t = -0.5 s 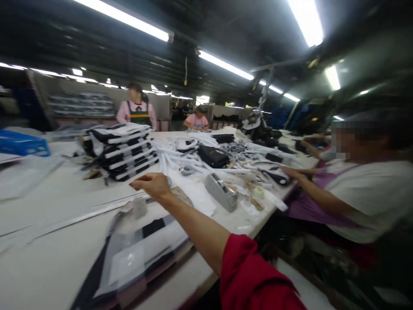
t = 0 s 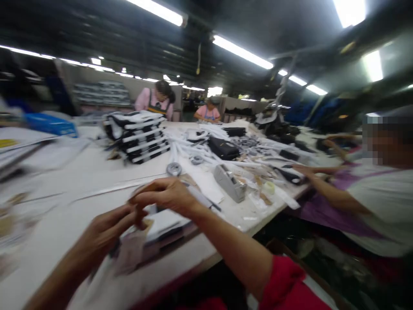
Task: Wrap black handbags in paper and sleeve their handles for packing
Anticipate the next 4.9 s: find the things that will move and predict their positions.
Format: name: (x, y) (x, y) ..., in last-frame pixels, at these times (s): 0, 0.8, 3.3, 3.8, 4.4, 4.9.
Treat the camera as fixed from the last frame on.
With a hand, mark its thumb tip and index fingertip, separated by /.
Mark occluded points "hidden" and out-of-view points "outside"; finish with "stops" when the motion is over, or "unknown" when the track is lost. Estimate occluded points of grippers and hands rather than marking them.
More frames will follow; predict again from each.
brown and white hang tag with string: (132, 244) (168, 257) hidden (235, 248) (241, 233) (251, 231)
right hand: (140, 202)/(137, 199) (187, 215)/(193, 213) unknown

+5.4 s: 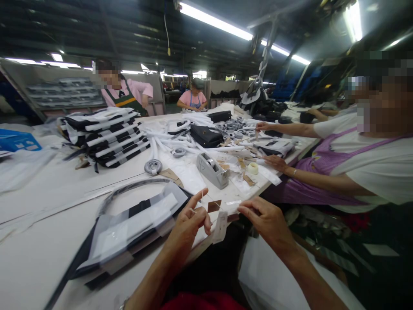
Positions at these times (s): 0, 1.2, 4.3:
brown and white hang tag with string: (220, 220) (237, 268) (137, 223)
left hand: (206, 205)/(206, 190) (236, 237)/(232, 240) (100, 226)/(115, 216)
right hand: (239, 206)/(239, 209) (236, 219)/(231, 221) (121, 212)/(139, 218)

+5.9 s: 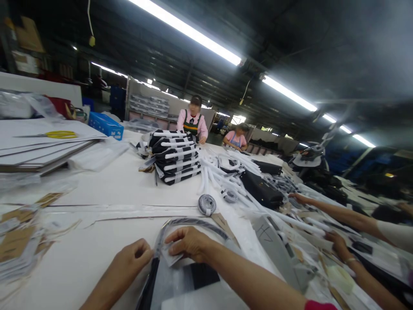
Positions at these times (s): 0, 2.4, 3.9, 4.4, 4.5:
brown and white hang tag with string: (170, 253) (151, 253) (140, 257) (123, 269) (129, 266)
left hand: (153, 248)/(144, 260) (160, 245)/(154, 249) (141, 252)/(135, 256) (107, 273)/(104, 277) (105, 278)/(111, 270)
right hand: (164, 254)/(167, 242) (153, 248)/(160, 245) (141, 260)/(142, 246) (159, 242)/(159, 238) (156, 246)/(156, 245)

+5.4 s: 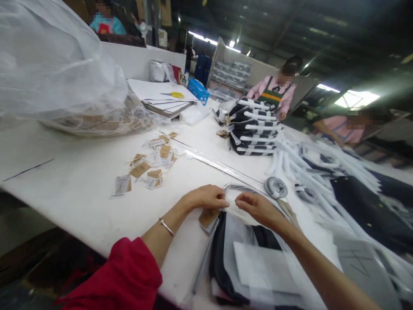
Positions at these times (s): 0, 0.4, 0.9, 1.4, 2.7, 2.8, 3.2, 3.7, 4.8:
black handbag wrapped in white paper: (258, 263) (258, 263) (255, 244) (266, 271) (254, 269) stops
coiled strap in clear plastic: (276, 188) (276, 188) (276, 188) (276, 188) (245, 204) (245, 203) (245, 205) (243, 203) (243, 201)
left hand: (228, 206)/(220, 206) (228, 205)/(221, 205) (236, 203)/(224, 200) (236, 192)/(229, 192) (241, 187)/(241, 189) (242, 185)/(240, 190) (244, 193)/(242, 189) (242, 194)/(242, 189) (243, 191)/(242, 190)
right hand: (236, 202)/(238, 207) outside/(271, 259) (250, 266)/(251, 238) (304, 235)/(290, 224) (249, 198)/(250, 198) (248, 196)/(250, 196) (246, 197)/(245, 189) (248, 193)/(244, 187) (296, 219)/(297, 219)

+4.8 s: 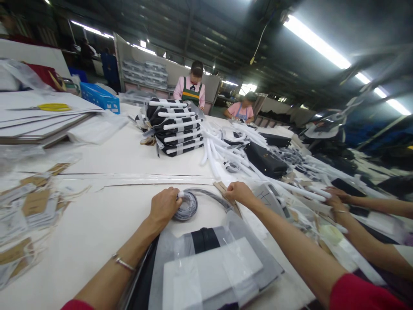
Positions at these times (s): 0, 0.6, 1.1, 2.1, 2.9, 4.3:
right hand: (228, 195)/(229, 194) (228, 192)/(228, 192) (224, 197)/(226, 196) (220, 194)/(226, 195) (221, 190)/(227, 193) (228, 196)/(213, 185)

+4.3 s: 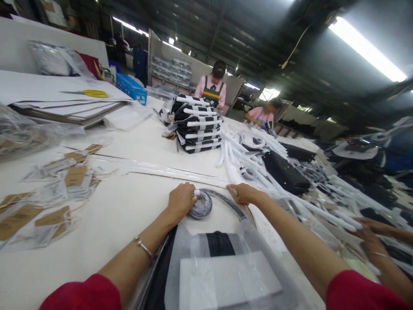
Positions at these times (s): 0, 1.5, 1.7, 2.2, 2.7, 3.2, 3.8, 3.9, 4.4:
thin brown twist tie: hidden (248, 197) (252, 193) (227, 184) (211, 200) (202, 209) (197, 209) (197, 208) (200, 196)
right hand: (243, 203)/(228, 188) (250, 190)/(246, 179) (257, 185)/(251, 176) (243, 181)/(237, 175) (217, 204)/(212, 200) (213, 213)/(208, 218) (203, 216)/(204, 224) (202, 213)/(203, 219) (205, 202)/(203, 206)

